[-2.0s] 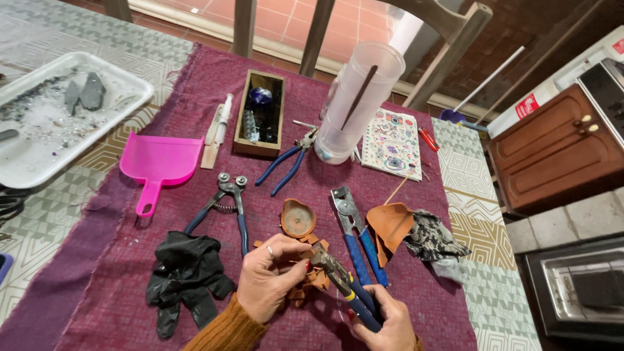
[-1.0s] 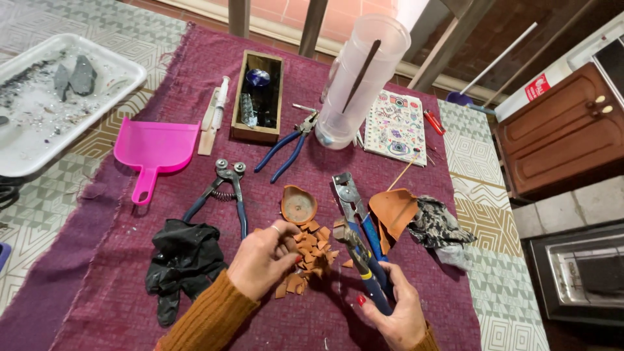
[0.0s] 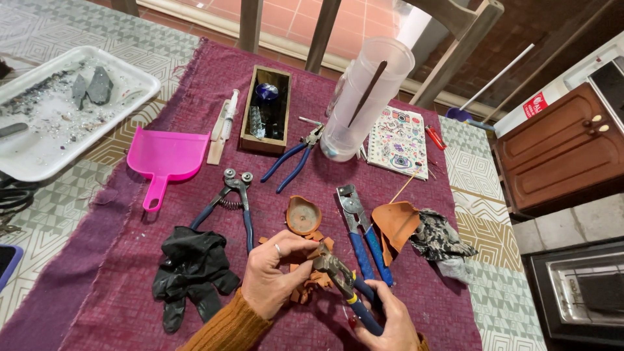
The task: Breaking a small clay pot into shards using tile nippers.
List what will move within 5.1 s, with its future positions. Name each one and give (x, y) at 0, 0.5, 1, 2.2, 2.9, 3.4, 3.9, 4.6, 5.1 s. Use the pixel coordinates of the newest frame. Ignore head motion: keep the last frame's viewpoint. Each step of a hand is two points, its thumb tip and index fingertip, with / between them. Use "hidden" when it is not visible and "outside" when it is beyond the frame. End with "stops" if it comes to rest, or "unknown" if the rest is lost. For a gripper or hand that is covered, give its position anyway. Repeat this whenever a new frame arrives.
navy and yellow tile nippers: (351, 290) (351, 291) (387, 269) (359, 276) (354, 282) (356, 280) (376, 272) stops
pile of small clay shards: (310, 279) (310, 279) (310, 279) (310, 279) (310, 279) (310, 279) (323, 259) (324, 260) (324, 276)
left hand: (313, 260)/(315, 245) (312, 263)/(314, 245) (305, 264)/(308, 249) (306, 243)/(311, 231) (312, 250)/(314, 242) (309, 250)/(312, 241) (326, 284)/(331, 264) (329, 304)/(339, 257) (308, 263)/(322, 248)
right hand: (358, 324)/(361, 282) (357, 321)/(361, 295) (377, 301)/(389, 272) (360, 313)/(367, 278) (362, 314)/(368, 279) (362, 317)/(370, 283) (370, 302)/(382, 272) stops

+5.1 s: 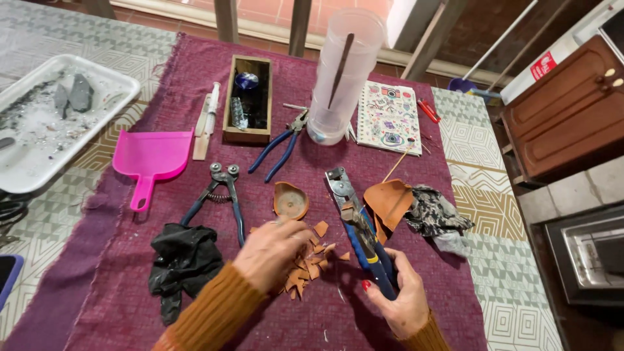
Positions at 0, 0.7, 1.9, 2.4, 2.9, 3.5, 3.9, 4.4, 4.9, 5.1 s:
navy and yellow tile nippers: (371, 253) (356, 258) (347, 266) (371, 250) (369, 255) (378, 249) (384, 243) (386, 240) (375, 244) (361, 254)
pile of small clay shards: (306, 261) (286, 265) (286, 265) (286, 265) (286, 265) (286, 265) (310, 258) (319, 272) (308, 270) (308, 270)
left hand: (297, 250)/(309, 235) (294, 230)/(297, 223) (298, 240)/(300, 229) (285, 255)/(295, 237) (254, 242)/(252, 229) (253, 307)/(255, 262) (312, 272)/(308, 245) (320, 260)/(319, 243) (320, 259)/(313, 255) (294, 226)/(296, 220)
right hand: (365, 283)/(375, 251) (359, 294)/(369, 256) (356, 297)/(359, 271) (365, 284)/(372, 256) (364, 287)/(372, 257) (368, 285)/(373, 259) (374, 280)/(378, 253) (374, 277)/(381, 252) (369, 280)/(374, 253) (363, 288)/(367, 254)

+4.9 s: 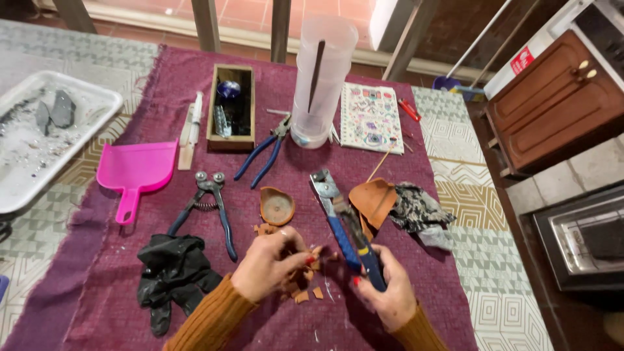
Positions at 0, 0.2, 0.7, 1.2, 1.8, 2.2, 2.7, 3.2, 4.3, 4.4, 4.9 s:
navy and yellow tile nippers: (363, 246) (349, 256) (338, 264) (334, 268) (336, 268) (338, 264) (339, 267) (336, 269) (349, 257) (349, 259) (344, 264)
left hand: (308, 263)/(301, 259) (281, 230)/(283, 224) (286, 248)/(287, 221) (287, 250)/(290, 227) (287, 249)/(289, 225) (284, 245)/(290, 227) (287, 246)/(287, 234) (290, 248)/(293, 234) (287, 250)/(287, 227) (286, 251)/(287, 233) (285, 244)/(288, 232)
right hand: (357, 282)/(362, 255) (351, 290)/(355, 256) (344, 302)/(349, 259) (344, 304)/(347, 258) (343, 299)/(347, 275) (347, 299)/(352, 262) (347, 301)/(353, 259) (348, 303)/(349, 260) (351, 291)/(354, 264) (351, 292)/(354, 263) (351, 297)/(352, 265)

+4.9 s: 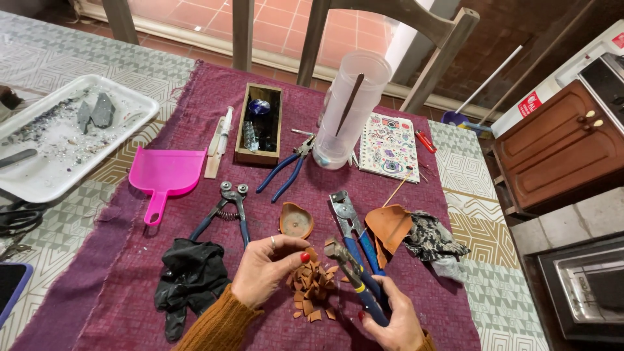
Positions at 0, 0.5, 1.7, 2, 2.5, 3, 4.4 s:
navy and yellow tile nippers: (359, 282) (351, 286) (353, 283) (384, 272) (403, 262) (447, 270) (422, 269)
pile of small clay shards: (313, 286) (313, 286) (313, 286) (313, 286) (300, 259) (291, 260) (308, 289)
left hand: (305, 257)/(308, 246) (305, 257)/(311, 250) (300, 255)/(305, 247) (304, 271)/(311, 261) (336, 299)/(343, 275) (344, 304)/(345, 266) (293, 212)/(290, 209)
right hand: (365, 316)/(367, 283) (363, 322)/(366, 278) (364, 317)/(367, 284) (378, 300)/(388, 273) (389, 293)/(399, 267) (416, 288)/(423, 265) (401, 294)/(398, 269)

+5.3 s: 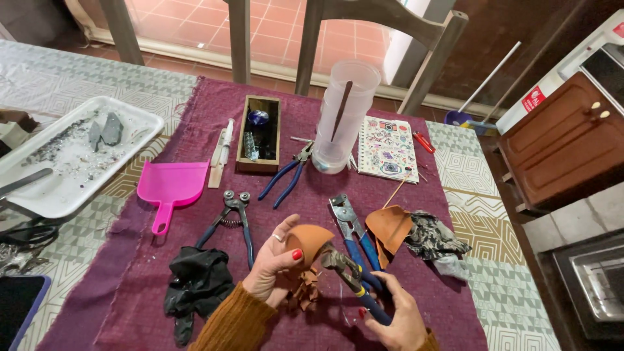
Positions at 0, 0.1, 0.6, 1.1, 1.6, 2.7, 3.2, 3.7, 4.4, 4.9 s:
navy and yellow tile nippers: (359, 285) (359, 284) (359, 284) (369, 276) (355, 292) (348, 300) (351, 290) (364, 281) (351, 295) (351, 296)
round clay pot base: (307, 244) (305, 248) (303, 247) (305, 252) (298, 253) (296, 251) (296, 242) (297, 254) stops
left hand: (298, 251)/(296, 220) (303, 259)/(300, 224) (307, 263)/(295, 240) (300, 261)/(295, 236) (292, 260)/(291, 235) (289, 254)/(287, 232) (287, 243)/(287, 227) (293, 249)/(298, 222) (297, 252)/(296, 232) (298, 252)/(297, 233)
right hand: (367, 318)/(372, 276) (367, 318)/(370, 277) (367, 318)/(368, 278) (370, 309)/(376, 271) (359, 328)/(357, 290) (355, 332)/(349, 310) (354, 324)/(354, 306) (366, 319)/(366, 282) (356, 332)/(351, 300) (359, 331)/(353, 303)

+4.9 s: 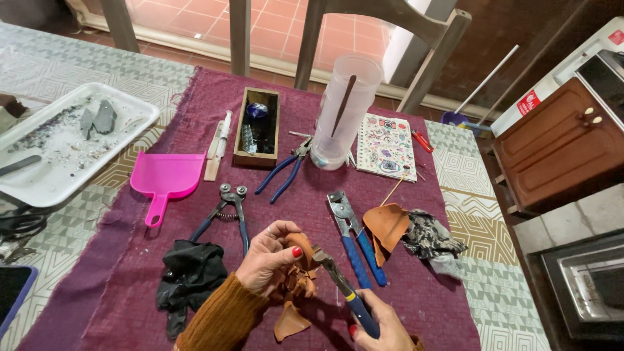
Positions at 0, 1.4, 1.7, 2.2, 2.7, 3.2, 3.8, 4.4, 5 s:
navy and yellow tile nippers: (348, 293) (351, 283) (350, 283) (345, 286) (349, 286) (364, 276) (352, 283) (351, 285) (355, 280)
round clay pot base: (300, 251) (299, 243) (301, 241) (304, 242) (305, 244) (298, 237) (307, 247) (308, 246) (300, 241)
left hand: (296, 248)/(296, 230) (301, 248)/(298, 230) (299, 244)/(303, 222) (307, 250)/(312, 228) (308, 251)/(312, 231) (299, 241)/(301, 225) (305, 249)/(303, 235) (305, 249)/(302, 235) (297, 242)/(292, 230)
right hand: (355, 329)/(349, 301) (360, 322)/(362, 282) (361, 321)/(361, 279) (358, 323)/(359, 279) (358, 323)/(361, 283) (364, 310)/(372, 283) (359, 320)/(366, 277) (358, 321)/(363, 284) (361, 319)/(367, 277)

